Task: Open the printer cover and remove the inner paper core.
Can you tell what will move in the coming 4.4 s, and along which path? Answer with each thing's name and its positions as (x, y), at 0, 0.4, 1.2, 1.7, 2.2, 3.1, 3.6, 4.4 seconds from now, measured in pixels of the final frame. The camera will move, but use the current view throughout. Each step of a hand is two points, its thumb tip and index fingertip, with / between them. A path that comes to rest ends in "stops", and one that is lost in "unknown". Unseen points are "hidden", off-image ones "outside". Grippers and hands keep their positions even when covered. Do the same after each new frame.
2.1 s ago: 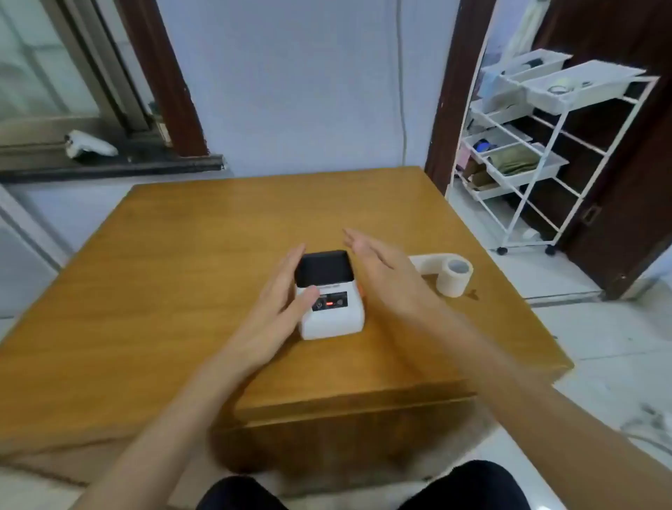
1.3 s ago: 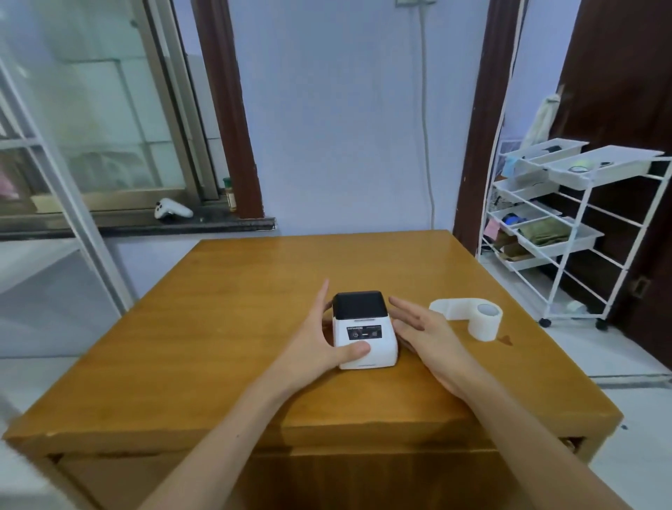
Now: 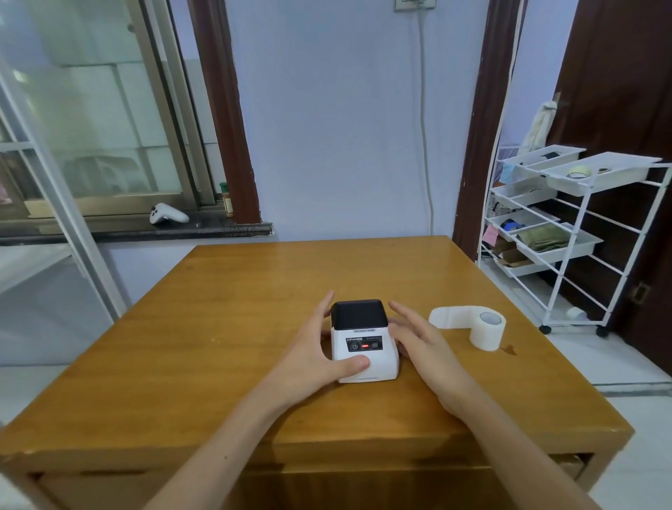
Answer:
black printer cover: (359, 314) (359, 314) (359, 314) (359, 314) (359, 314) (360, 288) stops
left hand: (374, 363)/(335, 287) (375, 363)/(335, 287) (371, 362)/(328, 287) (373, 362)/(328, 287) (375, 362)/(329, 286) (375, 369)/(337, 283) (349, 317)/(327, 283) (322, 306)/(324, 287)
right hand: (389, 322)/(388, 296) (396, 329)/(389, 296) (392, 334)/(386, 297) (394, 335)/(382, 296) (386, 330)/(390, 293) (377, 263)/(369, 299) (381, 274)/(391, 290) (358, 337)/(356, 337)

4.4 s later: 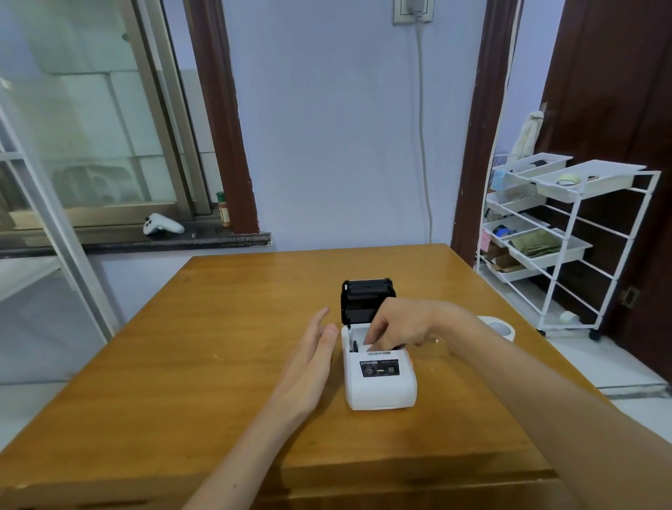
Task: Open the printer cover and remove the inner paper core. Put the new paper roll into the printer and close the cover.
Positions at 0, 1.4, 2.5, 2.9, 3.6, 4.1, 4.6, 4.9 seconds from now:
small white paper core: (366, 346) (401, 303) (443, 299) stops
white label paper roll: (500, 331) (500, 331) (494, 328) (495, 331) (397, 302) (378, 305) (379, 312) (380, 315)
left hand: (332, 321)/(331, 300) (387, 382)/(351, 308) (388, 383)/(352, 308) (389, 381)/(351, 305) (387, 381)/(351, 305) (387, 381)/(374, 339) stops
right hand: (366, 351)/(363, 350) (400, 304)/(389, 303) (471, 325)/(474, 318) (476, 346)/(481, 326) (392, 309)/(389, 310) (373, 310)/(373, 314) (371, 316)/(372, 317) (373, 321)/(375, 320)

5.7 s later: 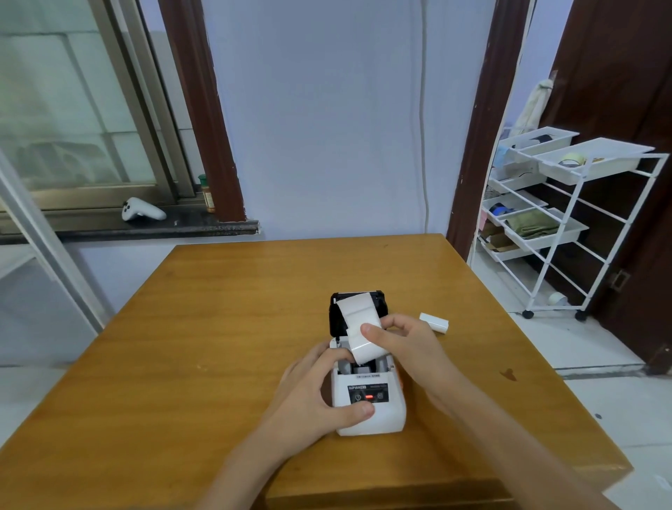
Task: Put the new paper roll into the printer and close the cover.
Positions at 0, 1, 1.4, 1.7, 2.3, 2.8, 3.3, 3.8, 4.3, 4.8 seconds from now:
black printer cover: (358, 311) (358, 311) (358, 311) (358, 311) (358, 311) (358, 311) (358, 311) (360, 316) (361, 345) (362, 353)
white label paper roll: (366, 341) (357, 352) (358, 356) (361, 359) (364, 360) (364, 361) (365, 365) (365, 367) (365, 372) hidden
left hand: (376, 408)/(363, 355) (370, 404)/(355, 358) (369, 402)/(357, 353) (369, 404)/(350, 362) (372, 404)/(355, 358) (374, 407)/(346, 344) (377, 415)/(363, 351) (372, 408)/(367, 355) (342, 365)/(361, 364) (333, 363)/(346, 352)
right hand: (361, 326)/(366, 334) (357, 339)/(364, 347) (348, 351)/(373, 366) (352, 358)/(366, 358) (357, 360)/(353, 350) (369, 361)/(361, 340) (401, 323)/(378, 334) (384, 289)/(364, 289) (374, 341)/(362, 337) (374, 357)/(363, 348)

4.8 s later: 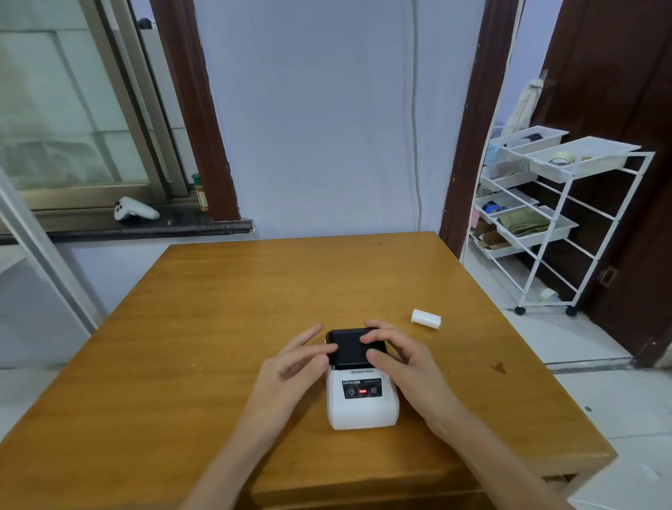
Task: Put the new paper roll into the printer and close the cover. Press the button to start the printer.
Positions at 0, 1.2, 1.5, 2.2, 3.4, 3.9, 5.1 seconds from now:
left hand: (328, 358)/(340, 347) (347, 374)/(350, 342) (376, 418)/(341, 320) (372, 417)/(334, 316) (370, 410)/(331, 315) (374, 412)/(335, 316) (375, 412)/(337, 321)
right hand: (368, 352)/(358, 344) (381, 350)/(374, 322) (369, 383)/(376, 327) (369, 385)/(376, 324) (389, 348)/(380, 318) (393, 346)/(381, 316) (396, 346)/(382, 317)

